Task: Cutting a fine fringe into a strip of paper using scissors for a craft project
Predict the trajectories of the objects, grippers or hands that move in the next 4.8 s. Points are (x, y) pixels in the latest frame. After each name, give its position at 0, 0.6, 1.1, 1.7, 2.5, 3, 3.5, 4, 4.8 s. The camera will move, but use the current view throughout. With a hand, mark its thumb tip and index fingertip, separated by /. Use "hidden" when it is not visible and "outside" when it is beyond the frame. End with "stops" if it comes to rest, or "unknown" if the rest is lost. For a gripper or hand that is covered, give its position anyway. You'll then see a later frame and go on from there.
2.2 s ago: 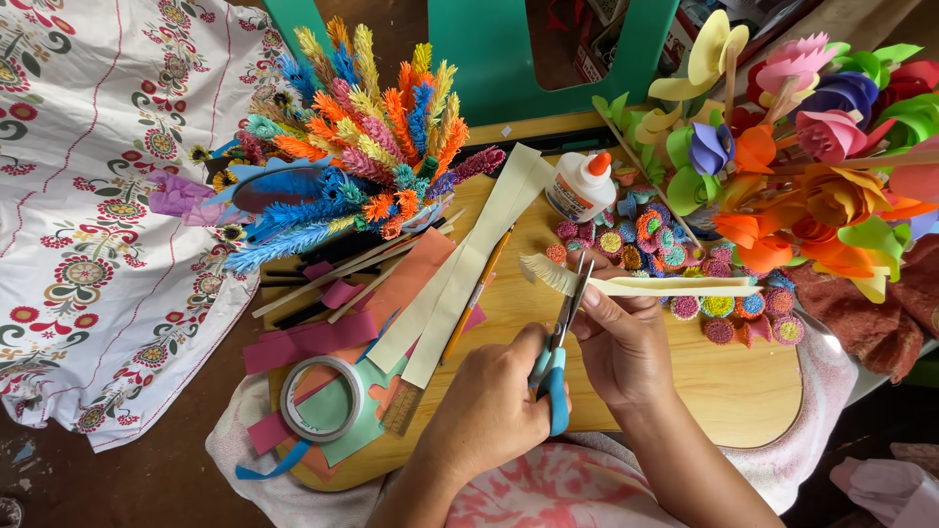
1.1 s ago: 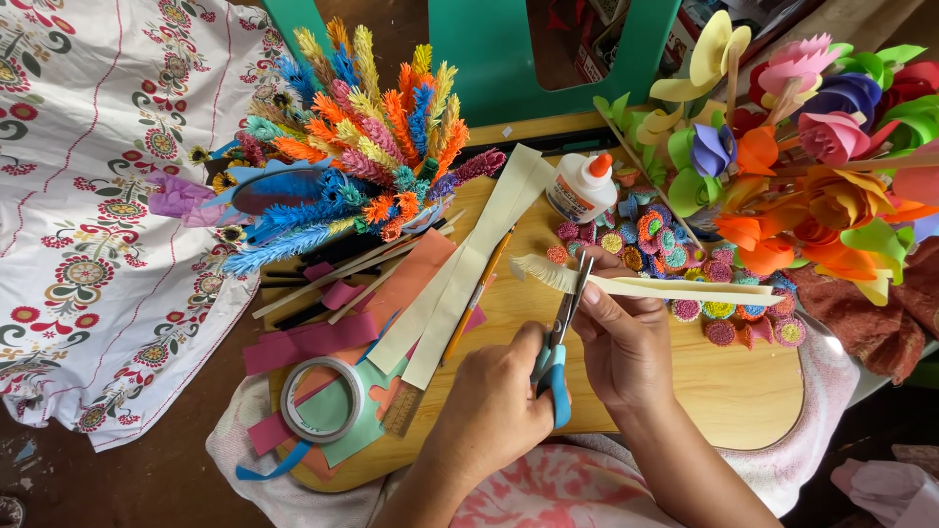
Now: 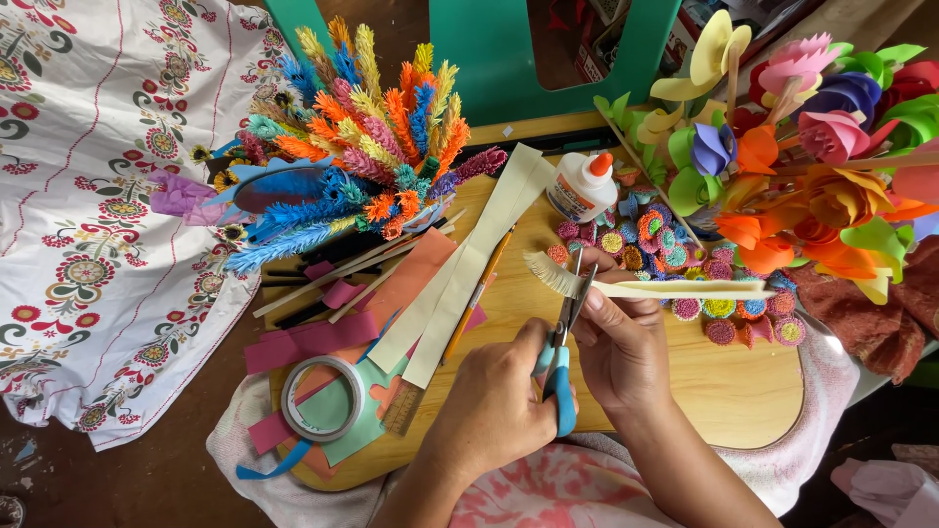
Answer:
right hand: (589, 299)/(592, 289) (587, 293)/(583, 277) (585, 292)/(586, 281) (587, 289)/(583, 254) (586, 294)/(588, 283) (586, 291)/(585, 279) (587, 290)/(575, 263) (586, 293)/(584, 277) (586, 295)/(590, 284)

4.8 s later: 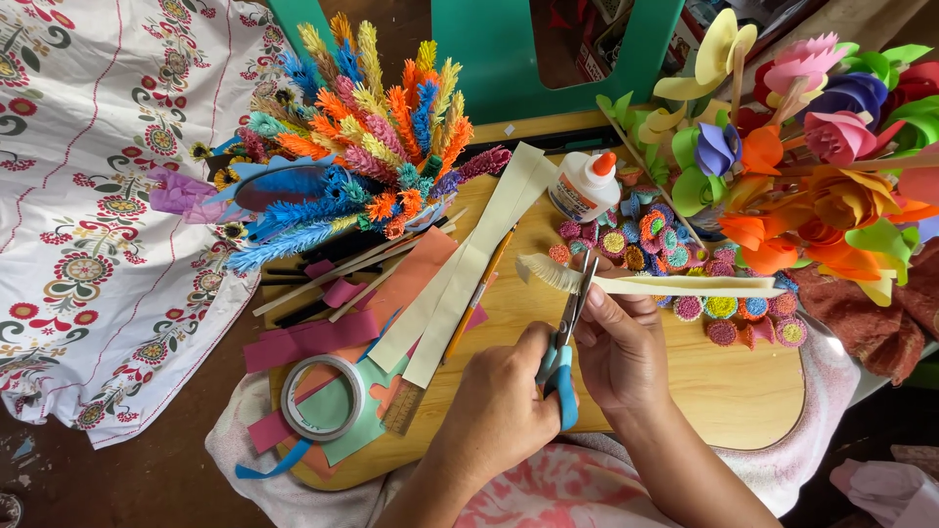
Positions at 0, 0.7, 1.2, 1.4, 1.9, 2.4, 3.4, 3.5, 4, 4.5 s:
right hand: (588, 295)/(593, 284) (591, 292)/(582, 257) (589, 294)/(586, 279) (586, 291)/(581, 255) (586, 297)/(588, 282) (586, 294)/(581, 271) (617, 308)/(615, 297) (616, 309)/(615, 298) (602, 304)/(608, 294) (592, 301)/(595, 296)

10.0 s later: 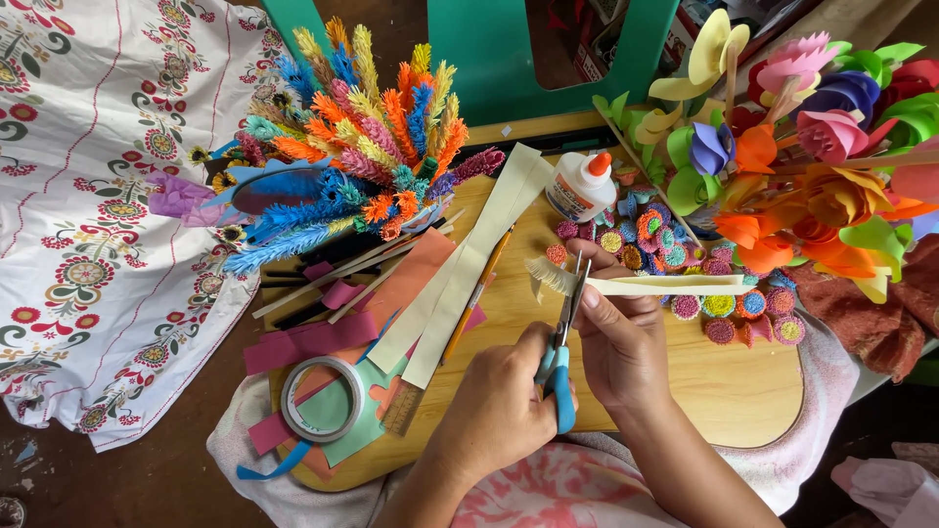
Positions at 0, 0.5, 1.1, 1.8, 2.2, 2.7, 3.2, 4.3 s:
blue-handled scissors: (559, 343) (559, 344) (561, 344) (560, 348) (559, 346) (559, 350) (562, 367) (564, 369)
left hand: (549, 387)/(545, 371) (556, 382)/(545, 371) (555, 391)/(547, 367) (563, 397)/(550, 368) (548, 392)/(547, 367) (543, 395)/(541, 345) (550, 415)/(558, 372) (553, 419)/(561, 380)
right hand: (585, 293)/(587, 293) (586, 294)/(584, 287) (589, 299)/(590, 282) (588, 301)/(588, 294) (588, 303)/(592, 293) (596, 301)/(598, 292) (609, 302)/(609, 288) (611, 312)/(614, 302)

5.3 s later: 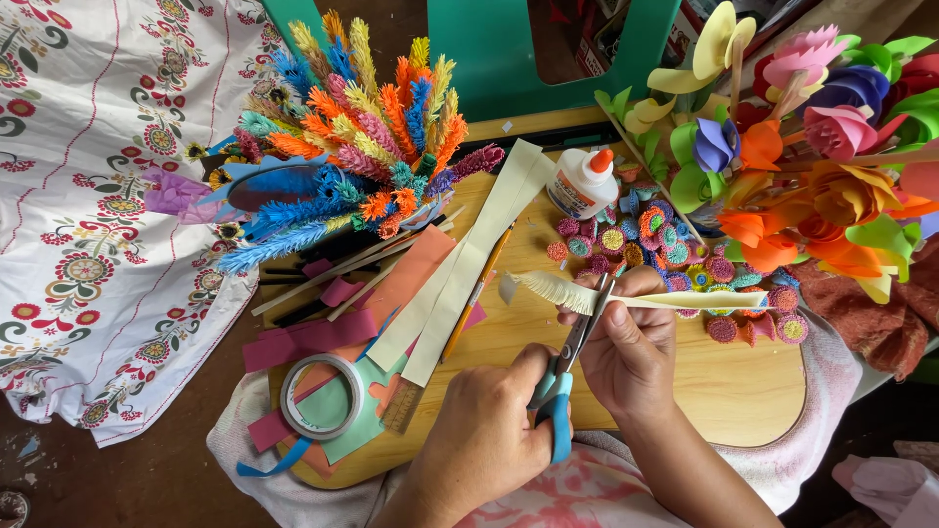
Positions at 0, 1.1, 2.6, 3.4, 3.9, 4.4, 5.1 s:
left hand: (545, 411)/(546, 392) (542, 411)/(550, 379) (543, 407)/(543, 385) (542, 415)/(556, 358) (542, 406)/(555, 374) (548, 409)/(558, 374) (545, 409)/(547, 383)

